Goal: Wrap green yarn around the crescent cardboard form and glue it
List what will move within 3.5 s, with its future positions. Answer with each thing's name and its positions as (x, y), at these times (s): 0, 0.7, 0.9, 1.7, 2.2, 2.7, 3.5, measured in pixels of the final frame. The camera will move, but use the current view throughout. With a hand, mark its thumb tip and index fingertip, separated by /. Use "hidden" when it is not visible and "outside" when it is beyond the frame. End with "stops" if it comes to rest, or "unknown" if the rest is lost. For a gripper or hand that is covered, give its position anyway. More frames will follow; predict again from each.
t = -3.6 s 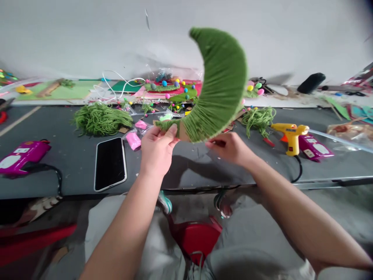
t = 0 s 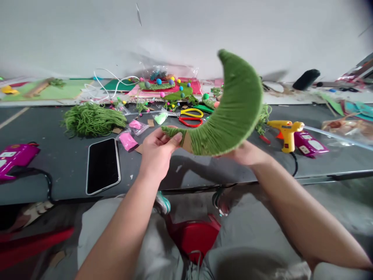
yarn-wrapped cardboard crescent: (236, 113) (208, 150) (211, 151) (196, 163) (196, 193) (183, 189) (196, 179)
left hand: (184, 136)/(177, 133) (192, 148)/(193, 139) (198, 148)/(198, 134) (188, 134)/(190, 131) (193, 136)/(194, 136) (206, 153)/(211, 148) (202, 159)/(198, 163)
right hand: (204, 149)/(206, 154) (203, 149)/(200, 150) (205, 147)/(202, 149) (206, 144)/(207, 146) (204, 147)/(205, 149) (202, 149)/(203, 149) (204, 155)/(201, 159)

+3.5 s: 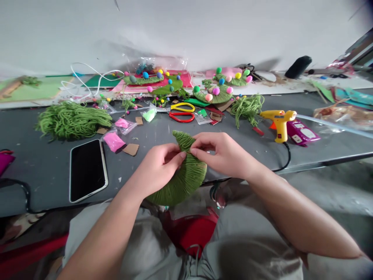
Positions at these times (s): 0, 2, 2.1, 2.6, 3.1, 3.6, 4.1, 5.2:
yarn-wrapped cardboard crescent: (186, 177) (180, 164) (180, 164) (179, 164) (179, 165) (179, 165) (180, 165) (182, 164)
yellow hot glue gun: (280, 121) (289, 110) (295, 109) (221, 154) (214, 155) (214, 155) (216, 154) (287, 121)
left hand: (191, 156)/(189, 160) (178, 139)/(173, 150) (178, 138)/(173, 150) (179, 139)/(180, 145) (180, 141)/(180, 149) (180, 141)/(181, 147) (180, 142)/(181, 147) (182, 140)/(176, 147)
right hand: (194, 152)/(191, 156) (277, 118)/(278, 116) (271, 118)/(270, 116) (213, 167)/(217, 167) (207, 166)/(213, 169) (207, 166)/(218, 170) (208, 166)/(222, 171) (271, 123)/(280, 131)

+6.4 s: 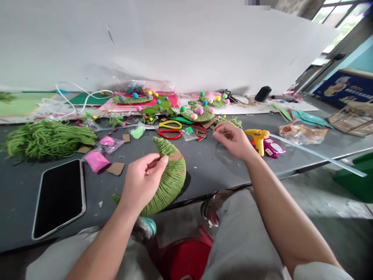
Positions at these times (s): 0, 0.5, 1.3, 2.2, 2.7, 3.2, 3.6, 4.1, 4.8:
small bundle of green yarn: (228, 125) (219, 133) (215, 136) stops
right hand: (215, 134)/(217, 137) (188, 148)/(190, 150) (182, 156)/(181, 157) (174, 158)/(177, 161) (175, 159)/(176, 161) (174, 159)/(177, 162) (173, 158)/(176, 162) (173, 158)/(176, 162) (185, 153)/(184, 155)

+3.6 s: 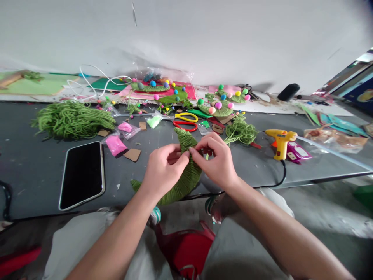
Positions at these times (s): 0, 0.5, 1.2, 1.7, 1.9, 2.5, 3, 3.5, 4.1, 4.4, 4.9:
yarn-wrapped cardboard crescent: (186, 176) (186, 176) (188, 175) (187, 175) (188, 176) (189, 175) (192, 176) (197, 176) (198, 171) (208, 173) (214, 172)
left hand: (191, 154)/(190, 155) (189, 151)/(187, 157) (189, 151)/(189, 156) (189, 152)/(188, 158) (190, 152)/(188, 161) (189, 151)/(182, 162) (190, 150)/(193, 146) (185, 143)/(186, 145) (180, 141)/(180, 147) (189, 147)/(184, 157) (196, 151)/(192, 154)
right hand: (193, 150)/(196, 154) (193, 150)/(196, 154) (207, 146)/(205, 147) (203, 148)/(201, 150) (205, 143)/(206, 146) (204, 143)/(206, 147) (195, 151)/(195, 151) (196, 155)/(193, 161) (191, 182)/(185, 160) (214, 145)/(211, 165) (203, 155)/(201, 159)

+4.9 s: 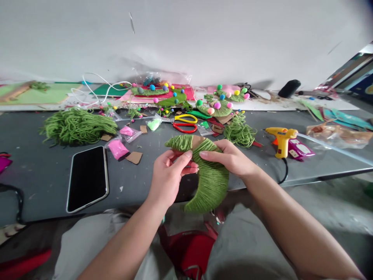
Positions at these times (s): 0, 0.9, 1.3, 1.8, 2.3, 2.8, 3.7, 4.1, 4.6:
yarn-wrapped cardboard crescent: (212, 173) (212, 174) (212, 174) (213, 175) (213, 175) (214, 176) (232, 139) (218, 136) (157, 105)
small bundle of green yarn: (240, 131) (240, 131) (240, 131) (240, 131) (240, 131) (240, 131) (241, 130) (241, 130) (233, 140)
left hand: (194, 153)/(191, 155) (190, 150)/(184, 158) (190, 152)/(185, 157) (191, 150)/(183, 159) (181, 144)/(177, 162) (191, 153)/(185, 160) (180, 142)/(182, 146) (174, 139)/(174, 142) (127, 122)/(126, 125)
right hand: (201, 156)/(200, 160) (199, 163)/(202, 169) (199, 163)/(204, 168) (199, 165)/(205, 170) (200, 165)/(203, 170) (199, 165)/(205, 170) (197, 154)/(195, 160) (186, 163)/(181, 163) (202, 161)/(213, 168)

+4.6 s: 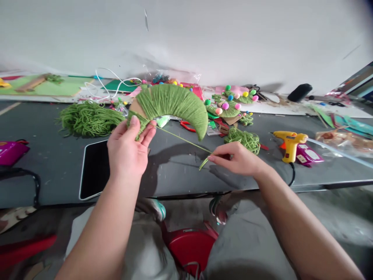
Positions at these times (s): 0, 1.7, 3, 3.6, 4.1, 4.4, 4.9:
yarn-wrapped cardboard crescent: (171, 101) (75, 87) (201, 119) (199, 124) (227, 204) (226, 210) (221, 141)
small bundle of green yarn: (242, 140) hidden (275, 117) (266, 115) (273, 119) (277, 120) (274, 118)
left hand: (142, 116)/(140, 119) (37, 121)/(25, 120) (175, 131)/(177, 132) (171, 130)/(172, 126) (203, 168)/(207, 173) (204, 172)/(208, 178) (176, 139)/(176, 134)

